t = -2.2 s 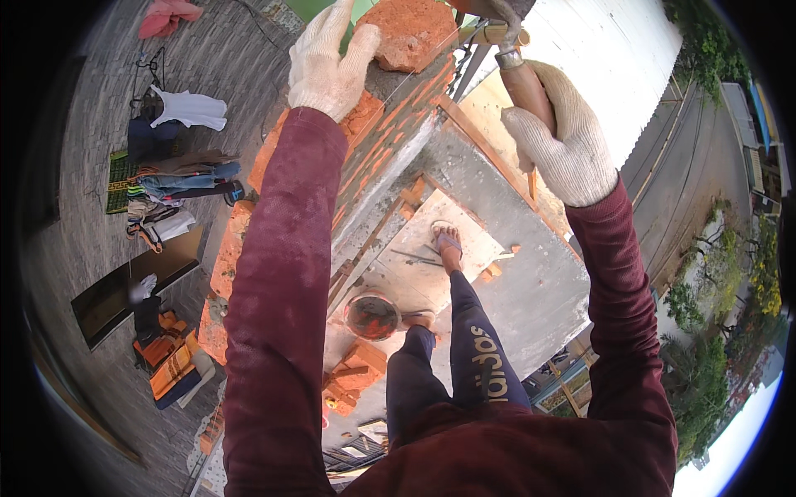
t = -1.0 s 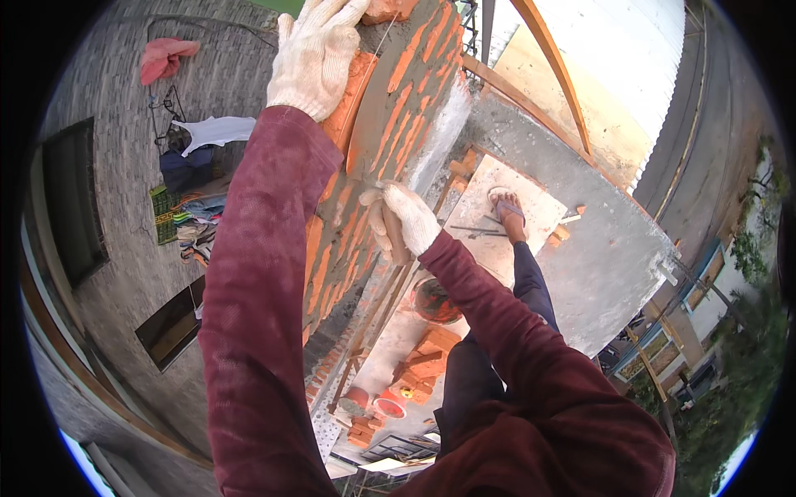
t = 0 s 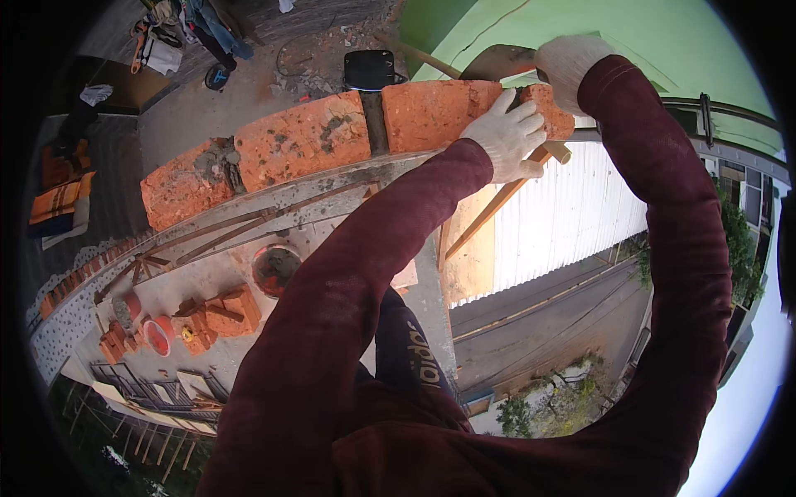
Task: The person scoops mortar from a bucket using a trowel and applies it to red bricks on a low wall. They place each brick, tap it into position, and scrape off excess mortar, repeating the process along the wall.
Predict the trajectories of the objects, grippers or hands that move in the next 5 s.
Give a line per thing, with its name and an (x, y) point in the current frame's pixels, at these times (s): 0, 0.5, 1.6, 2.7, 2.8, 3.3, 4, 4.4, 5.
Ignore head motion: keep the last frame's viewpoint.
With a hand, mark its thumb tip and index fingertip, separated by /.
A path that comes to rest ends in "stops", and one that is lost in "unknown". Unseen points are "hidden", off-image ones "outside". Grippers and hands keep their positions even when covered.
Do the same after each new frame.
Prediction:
steel trowel with wooden handle: (512, 62) (312, 269) (247, 307) (276, 182) (293, 154) (277, 188) (286, 160) (267, 182) (330, 164)
red mortar bucket with wire handle: (277, 270) (277, 270) (215, 329) (196, 338) (195, 345) (196, 373) (185, 373) (198, 379) (205, 379)
left hand: (543, 176)/(547, 139) (290, 313)/(291, 315) (206, 336)/(209, 347) (173, 356)/(184, 357) (174, 364)/(185, 366) (179, 386)/(186, 385) (173, 386)/(179, 388) (184, 394)/(190, 395) (191, 399)/(198, 399)
right hand: (575, 84)/(568, 78) (345, 284)/(340, 272) (284, 328)/(282, 317) (329, 259)/(331, 235) (336, 213)/(339, 186) (298, 198)/(296, 218) (297, 181)/(314, 193) (283, 207)/(293, 222) (338, 195)/(357, 192)

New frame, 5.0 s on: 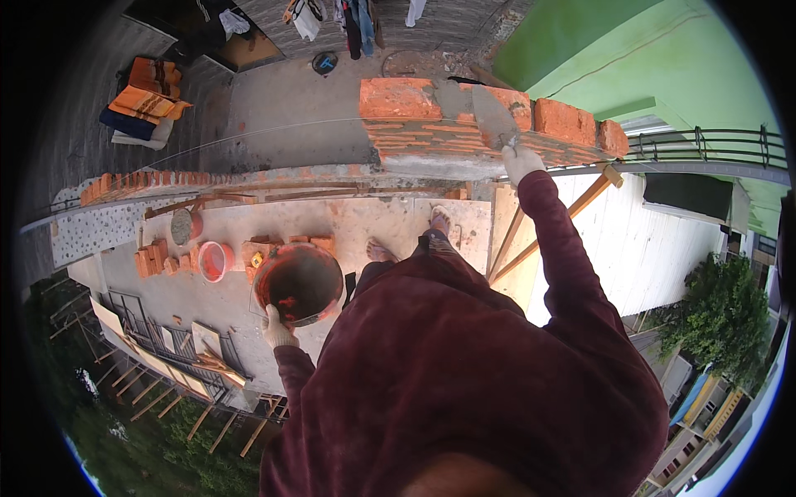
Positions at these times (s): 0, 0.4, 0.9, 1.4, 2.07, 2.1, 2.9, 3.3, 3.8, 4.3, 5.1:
steel trowel with wooden handle: (499, 128) (473, 76) (486, 139) (516, 159) (317, 175) (321, 183) (344, 234) (402, 209) (569, 128) (547, 141) (546, 142)
red mortar bucket with wire handle: (298, 285) (307, 288) (302, 292) (302, 256) (310, 220) (307, 217) (316, 211) (362, 185) (342, 210) (348, 210) (329, 213)
left hand: (268, 303)/(273, 308) (278, 306)/(282, 312) (273, 307)/(277, 314) (269, 273)/(272, 278) (264, 210)/(264, 233) (260, 208)/(261, 232) (289, 194)/(281, 217) (291, 184)/(299, 203) (288, 212)/(294, 221) (290, 216)/(293, 220) (282, 214)/(280, 232)
right hand: (503, 145)/(507, 152) (504, 85)/(503, 83) (508, 158)/(507, 147) (533, 175)/(536, 163) (366, 193)/(352, 175) (369, 202)/(355, 187) (387, 259)/(393, 251) (470, 242)/(456, 237) (587, 166)/(587, 153) (561, 158)/(547, 168) (551, 161)/(545, 171)

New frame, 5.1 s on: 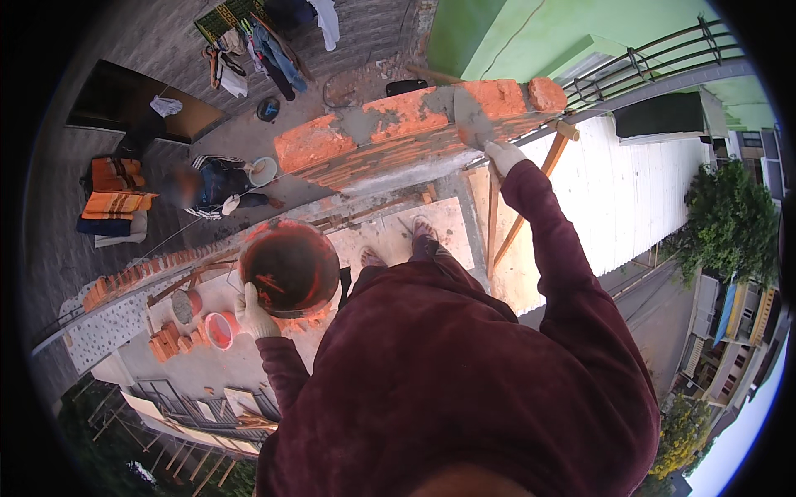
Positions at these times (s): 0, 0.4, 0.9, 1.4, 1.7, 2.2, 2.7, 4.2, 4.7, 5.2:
steel trowel with wooden handle: (475, 127) (473, 130) (460, 77) (503, 124) (536, 121) (287, 196) (306, 203) (527, 135) (538, 133) (552, 118)
red mortar bucket with wire handle: (289, 268) (282, 278) (278, 281) (286, 287) (288, 274) (277, 220) (280, 204) (319, 184) (306, 219) (338, 193)
left hand: (248, 282)/(252, 298) (243, 288)/(246, 304) (242, 296)/(245, 312) (244, 310)/(249, 319) (237, 291)/(245, 306) (216, 213)/(222, 238) (221, 181)/(221, 206) (248, 185)/(251, 207) (233, 225)/(239, 233) (263, 182)/(266, 203)
right hand: (487, 145)/(485, 156) (488, 151)/(487, 159) (496, 86)/(494, 79) (530, 130)/(520, 123) (559, 155)/(554, 139) (343, 203)/(334, 193) (369, 208)/(355, 190) (558, 163)/(528, 166) (534, 151)/(526, 149) (549, 150)/(550, 147)

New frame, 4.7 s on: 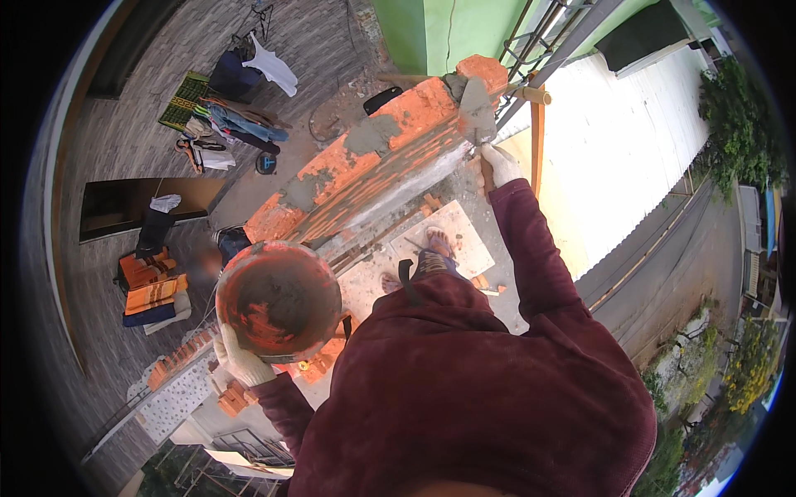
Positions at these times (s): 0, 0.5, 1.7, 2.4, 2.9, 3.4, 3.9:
steel trowel with wooden handle: (479, 124) (483, 102) (324, 272) (418, 177) (493, 68) (493, 95) (475, 98)
red mortar bucket with wire handle: (279, 302) (286, 281) (277, 281) (288, 256) (278, 307) (287, 316) (286, 328)
left hand: (222, 328)/(230, 332) (225, 296)/(235, 310) (234, 252)/(235, 264) (226, 276)/(237, 288) (229, 334)/(235, 333) (243, 345)/(247, 344) (246, 355)/(249, 351)
right hand: (480, 147)/(473, 146) (492, 142)/(497, 135) (375, 285)/(379, 268) (485, 201)/(469, 194) (528, 108)/(526, 95) (510, 113)/(508, 126) (486, 116)/(491, 128)

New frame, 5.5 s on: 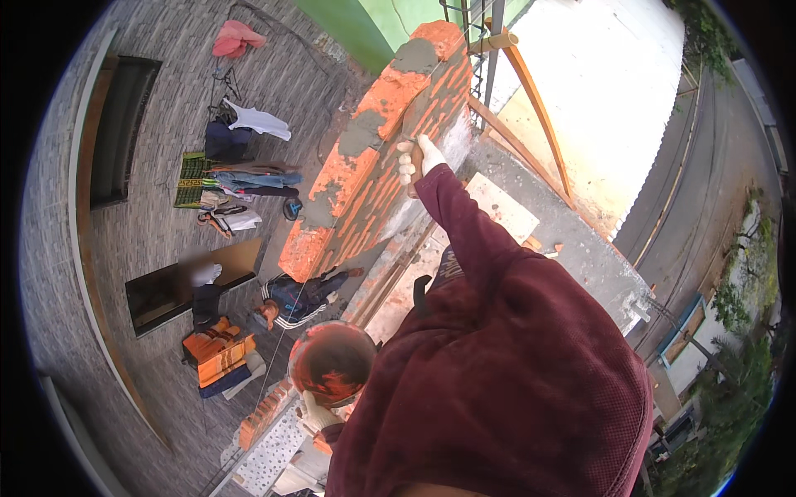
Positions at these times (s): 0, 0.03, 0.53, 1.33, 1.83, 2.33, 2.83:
steel trowel with wooden handle: (413, 127) (413, 134) (464, 56) (444, 95) (439, 101) (434, 119) (490, 80)
red mortar bucket with wire handle: (332, 363) (331, 362) (344, 363) (329, 357) (326, 356) (330, 361) (353, 372)
left hand: (306, 392)/(308, 390) (306, 393)/(308, 390) (315, 388)/(315, 384) (304, 387)/(306, 383) (300, 386)/(301, 383) (303, 389)/(305, 387) (327, 399)/(326, 398)
right hand: (426, 129)/(407, 142) (426, 139)/(409, 154) (470, 70)/(481, 74) (455, 102)/(438, 114) (451, 108)/(429, 118) (444, 119)/(422, 133) (513, 87)/(513, 79)

